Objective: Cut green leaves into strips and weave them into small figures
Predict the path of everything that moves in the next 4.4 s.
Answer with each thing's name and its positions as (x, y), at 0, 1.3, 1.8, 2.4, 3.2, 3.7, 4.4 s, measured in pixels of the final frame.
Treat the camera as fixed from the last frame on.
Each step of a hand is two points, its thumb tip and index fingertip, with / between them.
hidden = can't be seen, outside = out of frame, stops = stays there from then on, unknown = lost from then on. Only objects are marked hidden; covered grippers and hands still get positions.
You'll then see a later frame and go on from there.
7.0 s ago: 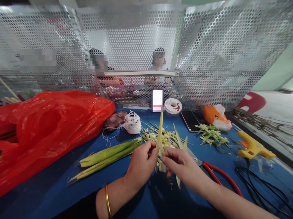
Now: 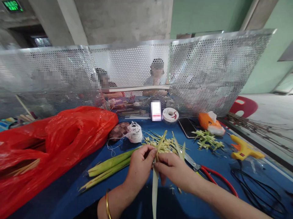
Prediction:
pale green split leaf strip: (156, 167) (166, 176) (154, 164) (169, 180) (178, 165) (175, 155) (192, 139)
left hand: (157, 148)/(158, 154) (147, 140)/(148, 145) (154, 144)/(154, 153) (168, 180)/(167, 190) (161, 172)/(161, 180) (146, 159)/(149, 169) (174, 167)/(180, 163)
right hand: (156, 165)/(161, 173) (154, 192)/(163, 207) (152, 161)/(158, 172) (170, 173)/(167, 170) (199, 147)/(197, 149) (209, 144)/(209, 146) (218, 135)/(216, 140)

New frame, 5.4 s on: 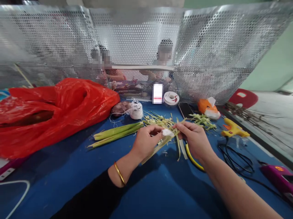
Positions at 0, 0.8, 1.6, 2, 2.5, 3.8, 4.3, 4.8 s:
pale green split leaf strip: (161, 144) (157, 155) (180, 130) (189, 117) (161, 149) (166, 150) (157, 133) (157, 133)
pale green tapered leaf strip: (179, 148) (179, 148) (179, 148) (179, 148) (179, 148) (179, 148) (182, 147) (181, 138)
crumpled white tissue: (167, 133) (168, 142) (164, 138) (153, 129) (164, 135) (160, 142) (150, 136) (153, 133)
left hand: (166, 133)/(165, 130) (170, 138)/(169, 142) (166, 137)/(165, 144) (154, 127)/(153, 133) (168, 133)/(168, 136) (169, 146)/(167, 149) (156, 137)/(155, 140) (160, 134)/(158, 134)
right hand: (175, 123)/(173, 127) (167, 129)/(167, 132) (191, 116)/(189, 118) (211, 109)/(211, 112) (173, 126)/(172, 129) (179, 119)/(175, 125) (177, 131)/(179, 131) (175, 127)/(176, 129)

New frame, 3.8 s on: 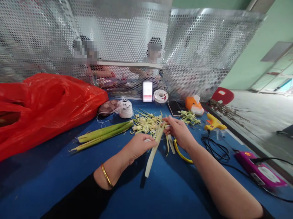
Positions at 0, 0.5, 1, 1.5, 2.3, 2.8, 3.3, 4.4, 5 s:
pale green split leaf strip: (155, 148) (145, 131) stops
pale green tapered leaf strip: (168, 144) (170, 144) (168, 135) (154, 154) (179, 131) (169, 154) (171, 167) (151, 172) (151, 155)
pale green narrow leaf strip: (171, 144) (171, 144) (171, 144) (171, 144) (171, 144) (171, 143) (174, 160) (178, 171) (171, 158)
crumpled white tissue: (148, 141) (139, 135) (141, 131) (150, 143) (150, 145) (150, 144) hidden (148, 137) (149, 138)
left hand: (158, 143)/(156, 146) (146, 136)/(145, 139) (150, 132)/(147, 132) (163, 144)/(158, 149) (164, 148)/(158, 153) (161, 146)/(158, 147) (155, 129)/(153, 137) (158, 139)/(155, 134) (152, 132)/(154, 131)
right hand: (167, 117)/(164, 123) (167, 129)/(168, 129) (163, 125)/(165, 127) (157, 127)/(159, 131) (181, 116)/(182, 119) (170, 131)/(170, 134) (160, 132)/(164, 136) (153, 129)/(157, 137) (158, 128)/(161, 134)

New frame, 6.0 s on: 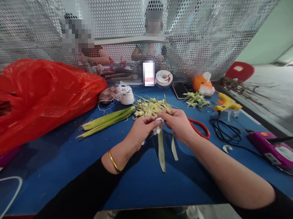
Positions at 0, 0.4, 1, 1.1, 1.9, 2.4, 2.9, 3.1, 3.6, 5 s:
pale green split leaf strip: (144, 115) (144, 115) (144, 115) (144, 115) (144, 115) (144, 115) (144, 115) (144, 115) (142, 113) (133, 102)
pale green tapered leaf strip: (161, 146) (156, 141) (178, 112) (181, 110) (174, 81) (154, 118) (148, 103) (150, 107) (145, 103) (143, 103)
pale green narrow leaf strip: (174, 143) (172, 141) (192, 127) (196, 121) (187, 69) (154, 108) (147, 103) (149, 107) (144, 103) (142, 89)
crumpled white tissue: (158, 126) (157, 127) (162, 134) (162, 132) (143, 97) (146, 96) stops
left hand: (164, 121)/(162, 123) (165, 124)/(162, 128) (171, 132)/(167, 134) (170, 132)/(166, 135) (146, 96)/(146, 94) (169, 98)/(172, 101) (147, 108)/(140, 111) (153, 113)/(143, 115) (151, 105)/(150, 106) (155, 96)/(152, 99)
right hand: (158, 113)/(162, 119) (161, 110)/(166, 116) (193, 89)/(193, 96) (203, 84)/(204, 91) (197, 51)/(192, 66) (160, 82)/(158, 89) (163, 88)/(162, 90) (161, 92)/(160, 92) (162, 89)/(162, 90) (162, 88)/(159, 92)

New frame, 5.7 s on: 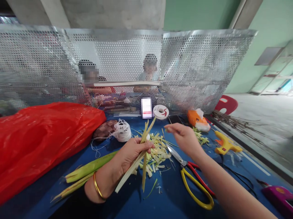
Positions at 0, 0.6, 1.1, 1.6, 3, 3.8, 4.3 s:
pale green split leaf strip: (134, 165) (147, 165) (148, 170) (150, 165) (151, 155) (164, 144) (160, 149)
pale green tapered leaf strip: (145, 150) (149, 139) (151, 142) (150, 143) (160, 160) (168, 154) (161, 159)
pale green narrow leaf strip: (143, 141) (147, 142) (149, 146) (147, 144) (151, 141) (162, 144) (158, 148)
left hand: (157, 144)/(152, 149) (159, 141)/(162, 152) (162, 147)/(163, 154) (160, 142)/(162, 148) (158, 139)/(163, 145) (162, 144)/(171, 152) (167, 155)/(170, 163)
right hand: (169, 128)/(164, 128) (159, 134)/(158, 130) (159, 134)/(161, 136) (159, 133)/(161, 135) (162, 129)/(162, 129) (174, 120)/(176, 122) (167, 124)/(166, 126)

